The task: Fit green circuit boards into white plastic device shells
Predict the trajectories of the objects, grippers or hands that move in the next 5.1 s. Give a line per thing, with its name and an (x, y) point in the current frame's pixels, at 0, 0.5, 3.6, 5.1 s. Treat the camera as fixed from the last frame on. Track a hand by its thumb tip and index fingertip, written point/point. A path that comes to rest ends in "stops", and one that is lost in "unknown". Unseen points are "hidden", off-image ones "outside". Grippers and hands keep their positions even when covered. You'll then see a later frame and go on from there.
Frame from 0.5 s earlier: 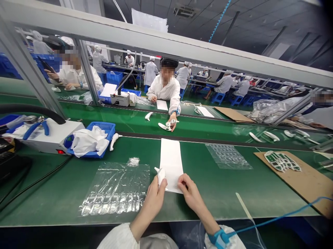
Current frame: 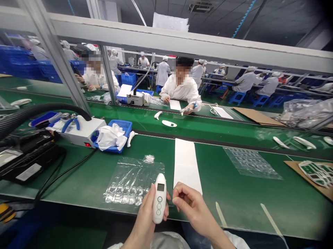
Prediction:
assembled white thermometer: (160, 199) (142, 206) (137, 112) (137, 112)
white shell with green circuit board: (131, 138) (131, 138) (131, 140) (108, 191)
left hand: (154, 183)/(168, 196) (146, 190)/(159, 202) unknown
right hand: (172, 196)/(176, 203) (156, 193)/(156, 201) (133, 144)/(135, 137) (149, 154)/(148, 158)

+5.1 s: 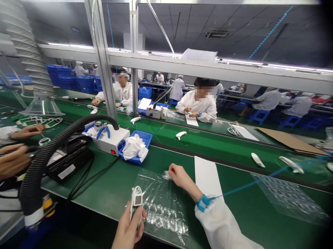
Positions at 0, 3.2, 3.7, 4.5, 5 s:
white shell with green circuit board: (137, 203) hidden hidden (144, 229) (143, 231)
right hand: (170, 169)/(171, 174) (178, 216)/(177, 214) unknown

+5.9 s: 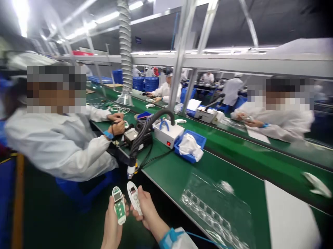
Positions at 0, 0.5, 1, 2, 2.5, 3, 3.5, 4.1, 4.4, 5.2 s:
white shell with green circuit board: (119, 205) (122, 195) (123, 214) (154, 209) (206, 239) outside outside outside hidden outside
white front cover with buttons: (134, 198) (135, 192) (141, 209) (157, 214) (202, 241) hidden hidden hidden hidden hidden
left hand: (115, 194)/(123, 198) (122, 183)/(132, 192) (122, 200)/(134, 206) (158, 209)/(155, 200) unknown
right hand: (139, 182)/(131, 195) (137, 178)/(132, 190) (144, 195)/(134, 210) (157, 223)/(151, 206) (205, 237)/(191, 219) outside outside outside outside outside/(305, 248)

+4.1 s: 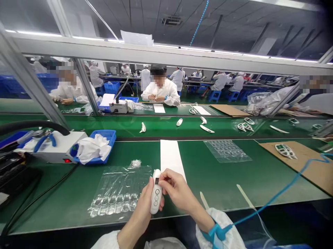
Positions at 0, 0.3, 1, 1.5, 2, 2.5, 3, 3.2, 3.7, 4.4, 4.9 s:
white shell with green circuit board: (156, 192) (126, 221) (128, 210) (155, 133) (172, 109) (162, 109) stops
white plastic device shell: (143, 127) (143, 127) (143, 127) (143, 127) (144, 125) (145, 123) (144, 128) (143, 128) (140, 129) (187, 128) (186, 131)
white plastic device shell: (180, 122) (180, 122) (180, 122) (180, 122) (180, 122) (158, 111) (153, 112) (151, 112) (143, 119) (187, 121) (187, 123)
white plastic device shell: (203, 120) (203, 120) (203, 120) (203, 120) (203, 120) (203, 120) (203, 120) (203, 120) (203, 120) (170, 114) (170, 114)
left hand: (153, 176)/(164, 192) (145, 185)/(155, 199) (153, 191)/(155, 201) (153, 152)/(155, 151) unknown
right hand: (160, 183)/(161, 185) (150, 187)/(152, 191) (147, 188)/(154, 182) (165, 147)/(161, 146) (174, 122)/(174, 120) (158, 124)/(158, 121) (149, 124)/(150, 121) (146, 124)/(147, 121) (143, 131)/(144, 129) (189, 130)/(191, 131) (190, 132)/(191, 134)

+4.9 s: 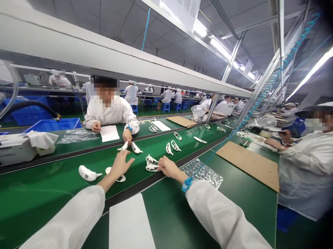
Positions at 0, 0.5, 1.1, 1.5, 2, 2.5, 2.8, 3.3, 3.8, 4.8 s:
white plastic device shell: (152, 168) (169, 205) (167, 208) (166, 214) (172, 228) (171, 228) (172, 227) (166, 223) stops
white plastic device shell: (151, 160) (162, 188) (162, 189) (162, 194) (163, 200) (164, 207) (165, 208) (166, 209) (166, 209) (167, 213)
white plastic device shell: (169, 149) (169, 149) (169, 149) (153, 154) (171, 203) (177, 207) (174, 200) (174, 200) (180, 201) (172, 207)
white plastic device shell: (175, 145) (175, 145) (168, 152) (157, 156) (177, 191) (187, 201) (183, 186) (182, 184) (182, 189) (180, 195)
left hand: (133, 158)/(131, 155) (158, 205)/(168, 197) (150, 209)/(171, 196) (151, 209)/(171, 200) (160, 233)/(173, 213) (160, 237)/(175, 211) (165, 222)/(174, 201) (175, 183)/(172, 180) (167, 183)/(164, 181) (168, 207)/(164, 207)
right hand: (158, 168)/(160, 170) (167, 199)/(170, 199) (165, 152)/(164, 149) (157, 156)/(156, 155) (173, 188)/(174, 196) (184, 214)/(179, 198) (185, 205)/(178, 196) (188, 193)/(181, 181) (185, 201)/(182, 199) (176, 236)/(169, 216)

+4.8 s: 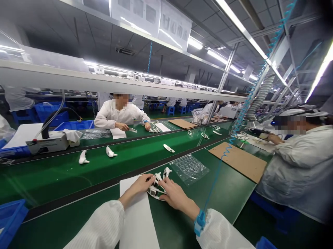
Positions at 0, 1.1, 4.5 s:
left hand: (157, 179)/(156, 181) (152, 193)/(159, 179) (211, 241)/(206, 217)
right hand: (162, 197)/(158, 186) (162, 194)/(165, 190) unknown

